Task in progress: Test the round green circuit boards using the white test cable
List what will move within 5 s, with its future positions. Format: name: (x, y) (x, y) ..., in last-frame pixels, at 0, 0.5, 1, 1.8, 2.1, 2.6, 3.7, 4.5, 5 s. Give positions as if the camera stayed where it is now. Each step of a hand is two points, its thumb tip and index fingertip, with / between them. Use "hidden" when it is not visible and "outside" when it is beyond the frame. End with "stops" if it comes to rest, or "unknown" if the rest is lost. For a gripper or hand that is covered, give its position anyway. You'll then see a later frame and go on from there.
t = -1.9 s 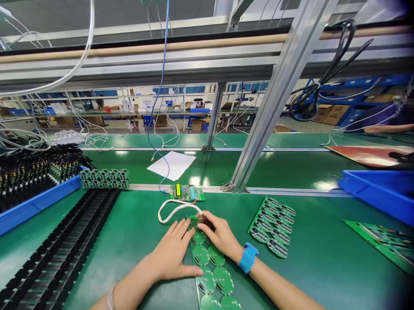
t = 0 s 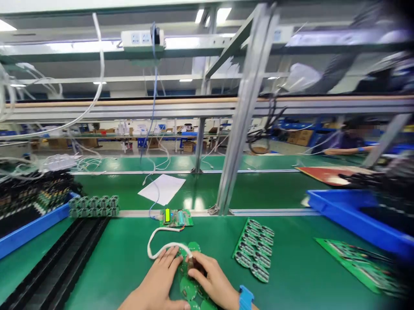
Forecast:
test probe with white cable: (192, 261) (187, 252) (188, 257) (192, 262) (191, 258) (192, 256) (196, 274) (194, 270) (192, 264)
right hand: (188, 269)/(188, 268) (181, 267)/(182, 252) (184, 269)/(184, 259) (190, 271)/(185, 264) (190, 267)/(185, 260) (190, 263)/(186, 256) (193, 283)/(194, 285) (191, 279)/(189, 275) (190, 274)/(186, 268)

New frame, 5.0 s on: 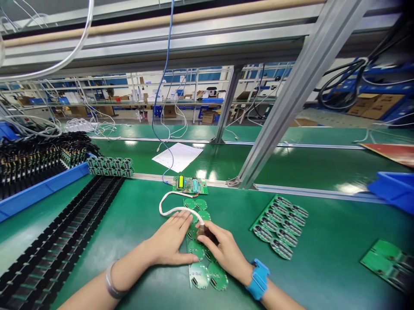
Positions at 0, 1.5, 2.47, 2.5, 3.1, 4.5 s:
test probe with white cable: (202, 226) (201, 228) (208, 243) (208, 243) (208, 246) (204, 249)
right hand: (199, 234)/(195, 229) (199, 235)/(196, 233) (202, 253)/(204, 251) (202, 253)/(204, 251) (200, 255)/(204, 255) (197, 258)/(205, 262)

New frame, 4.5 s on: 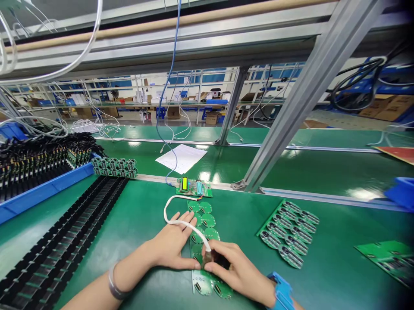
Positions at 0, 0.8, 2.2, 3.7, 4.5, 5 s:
test probe with white cable: (208, 253) (208, 251) (207, 253) (213, 193) (208, 191) (208, 192)
left hand: (201, 272)/(199, 220) (199, 267)/(200, 226) (197, 266)/(200, 227) (195, 271)/(202, 230) unknown
right hand: (202, 262)/(210, 267) (201, 262)/(210, 266) (202, 263)/(210, 266) (209, 199)/(207, 195) (202, 198)/(204, 195) (208, 193)/(204, 194)

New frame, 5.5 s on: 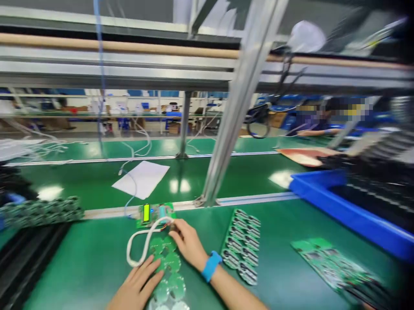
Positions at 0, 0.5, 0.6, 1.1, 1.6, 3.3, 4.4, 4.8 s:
test probe with white cable: (171, 223) (173, 226) (172, 227) (173, 226) (175, 226) (175, 240) stops
right hand: (170, 231)/(167, 230) (171, 233)/(168, 229) (171, 234)/(169, 230) (171, 234)/(168, 230) (171, 234)/(170, 231) (172, 251)/(171, 248) stops

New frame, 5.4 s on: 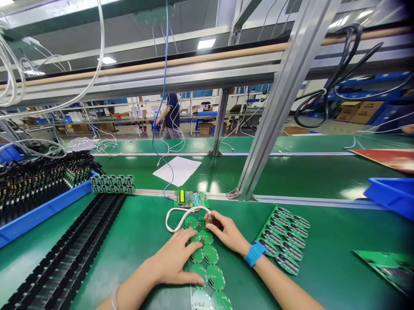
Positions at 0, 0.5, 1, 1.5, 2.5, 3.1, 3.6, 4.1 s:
test probe with white cable: (209, 215) (209, 216) (219, 227) (217, 230) (213, 231) stops
left hand: (207, 290)/(204, 247) (202, 276)/(202, 239) (202, 275)/(202, 240) (202, 276)/(202, 239) (203, 306)/(201, 237) stops
right hand: (205, 223)/(205, 222) (205, 223)/(206, 222) (213, 235)/(213, 233) (211, 237)/(211, 236) (211, 238)/(208, 234) stops

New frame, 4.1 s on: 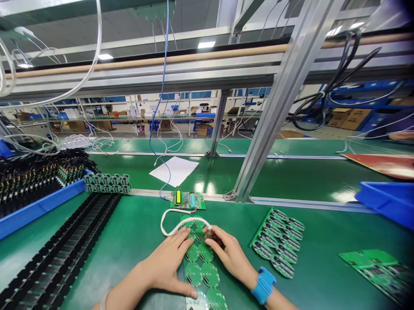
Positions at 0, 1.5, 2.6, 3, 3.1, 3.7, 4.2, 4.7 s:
test probe with white cable: (210, 232) (216, 244) (213, 247) stops
right hand: (206, 238)/(203, 234) (211, 253)/(212, 252) (208, 256)/(212, 258) (207, 253)/(209, 253) stops

